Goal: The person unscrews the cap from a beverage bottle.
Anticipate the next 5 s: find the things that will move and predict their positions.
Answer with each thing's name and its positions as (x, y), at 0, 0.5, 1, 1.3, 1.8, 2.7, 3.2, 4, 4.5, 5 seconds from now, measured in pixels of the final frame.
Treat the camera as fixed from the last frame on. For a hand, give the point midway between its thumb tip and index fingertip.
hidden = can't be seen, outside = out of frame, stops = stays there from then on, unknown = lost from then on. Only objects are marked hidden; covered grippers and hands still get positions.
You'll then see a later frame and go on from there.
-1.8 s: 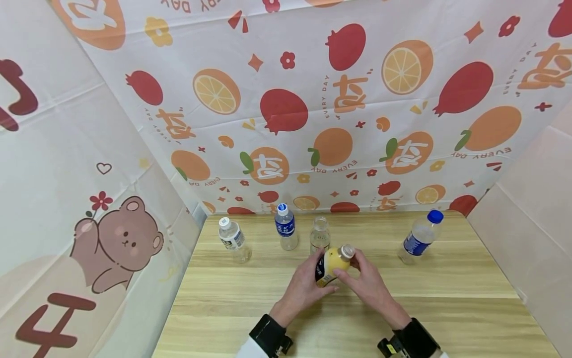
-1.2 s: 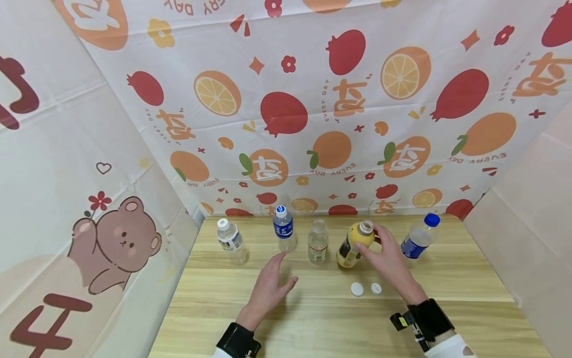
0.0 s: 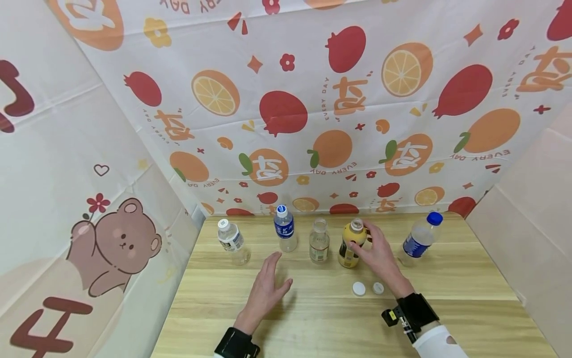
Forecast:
clear bottle with blue and white label: (417, 241) (417, 241) (417, 241) (417, 241) (418, 242) (421, 243) (418, 247) (390, 255) (368, 263) (347, 265)
blue bottle cap: (434, 219) (434, 219) (434, 219) (434, 219) (435, 219) (440, 220) (447, 226) (428, 233) (402, 238) (379, 240)
left hand: (282, 271) (284, 270) (284, 270) (283, 270) (281, 271) (281, 271) (285, 270) (298, 267) (314, 272) (332, 275)
right hand: (356, 234) (381, 237) (426, 226) (438, 222) (434, 226) (434, 231) (433, 238) (408, 245) (385, 251) (362, 255)

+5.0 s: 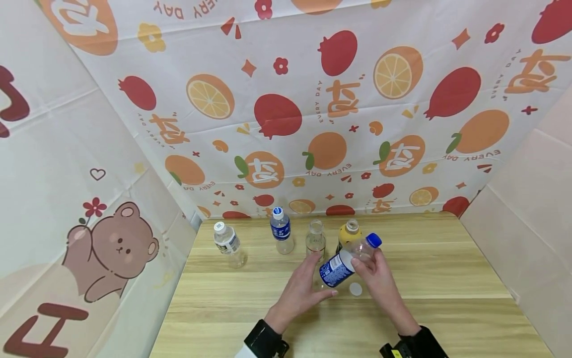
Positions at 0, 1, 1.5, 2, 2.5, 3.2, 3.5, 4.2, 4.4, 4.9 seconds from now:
clear bottle with blue and white label: (342, 266) (328, 268) (325, 271) (324, 271) (323, 274) (323, 274) stops
blue bottle cap: (374, 241) (352, 250) (346, 255) (347, 254) (345, 258) stops
left hand: (328, 276) (328, 271) (321, 275) (319, 277) (318, 280) (319, 282) (318, 280) stops
right hand: (357, 255) (342, 260) (347, 252) (341, 257) (339, 262) stops

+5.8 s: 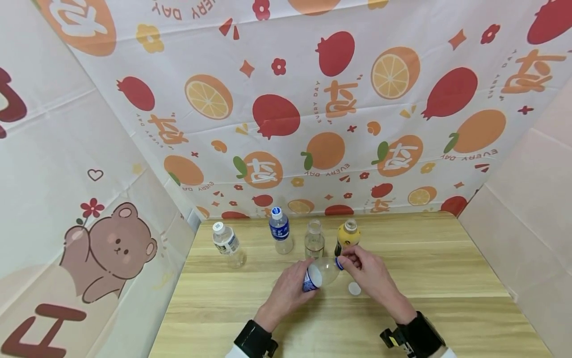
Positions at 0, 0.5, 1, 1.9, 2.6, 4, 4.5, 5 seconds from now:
clear bottle with blue and white label: (317, 275) (318, 276) (319, 276) (319, 277) (319, 277) (307, 273) stops
blue bottle cap: (341, 263) (342, 262) (345, 263) (344, 263) (345, 264) (352, 265) (340, 278) (334, 284)
left hand: (314, 280) (313, 281) (315, 282) (315, 282) (315, 283) (305, 279) (301, 280) (300, 279)
right hand: (339, 261) (340, 264) (341, 263) (340, 265) (338, 265) (349, 270) (338, 283) (329, 290)

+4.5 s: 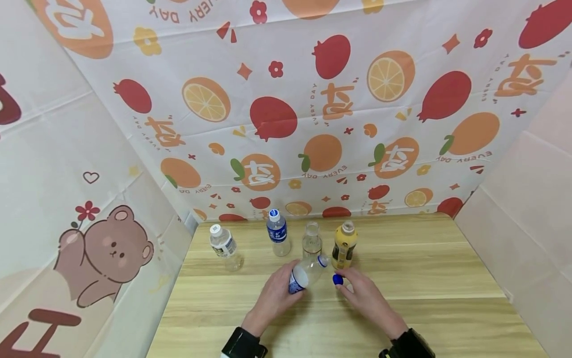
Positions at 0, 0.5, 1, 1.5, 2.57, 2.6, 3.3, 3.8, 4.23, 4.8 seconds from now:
clear bottle with blue and white label: (303, 275) (301, 276) (302, 274) (301, 273) (311, 272) (312, 272) (323, 275) (326, 276) (339, 274) (376, 258)
blue bottle cap: (338, 279) (331, 286) (327, 291) stops
left hand: (299, 282) (298, 281) (298, 281) (298, 280) (311, 276) (312, 276) (324, 279) (325, 279) (307, 278) (278, 272)
right hand: (335, 285) (327, 292) (323, 296) (323, 299) (332, 272) (333, 271) (331, 268) (331, 268) (352, 262) (387, 250)

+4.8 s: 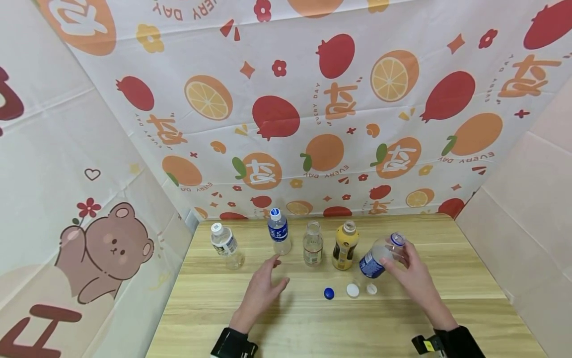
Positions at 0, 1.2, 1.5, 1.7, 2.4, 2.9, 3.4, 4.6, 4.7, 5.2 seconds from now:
clear bottle with blue and white label: (377, 259) (378, 244) stops
small bottle with dark blue label: (279, 232) (279, 232) (279, 232) (279, 232) (279, 232) (279, 232) (277, 231) (285, 251) (288, 253) (302, 262)
white cap with blue top: (275, 213) (275, 213) (275, 213) (275, 213) (275, 213) (275, 213) (274, 213) (292, 240) (296, 242) (313, 251)
left hand: (279, 271) (263, 274) (262, 272) (261, 266) (270, 234) (274, 227) (273, 225) (287, 250) (290, 252) (303, 263)
right hand: (388, 250) (387, 233) (387, 231) (388, 231) (398, 245) (398, 252) (397, 254) (379, 254) (374, 253) (343, 253)

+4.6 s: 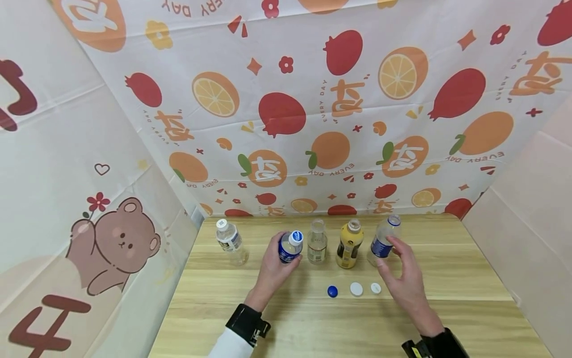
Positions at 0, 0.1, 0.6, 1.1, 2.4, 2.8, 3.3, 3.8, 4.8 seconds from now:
small bottle with dark blue label: (289, 249) (292, 251) (306, 260) (314, 264) (319, 274) stops
white cap with blue top: (296, 238) (300, 240) (317, 250) (327, 255) (334, 265) stops
left hand: (290, 248) (294, 250) (307, 261) (315, 266) (322, 278) stops
right hand: (383, 253) (378, 252) (347, 252) (329, 256) (327, 269) (328, 270) (327, 269) (330, 267) (327, 272)

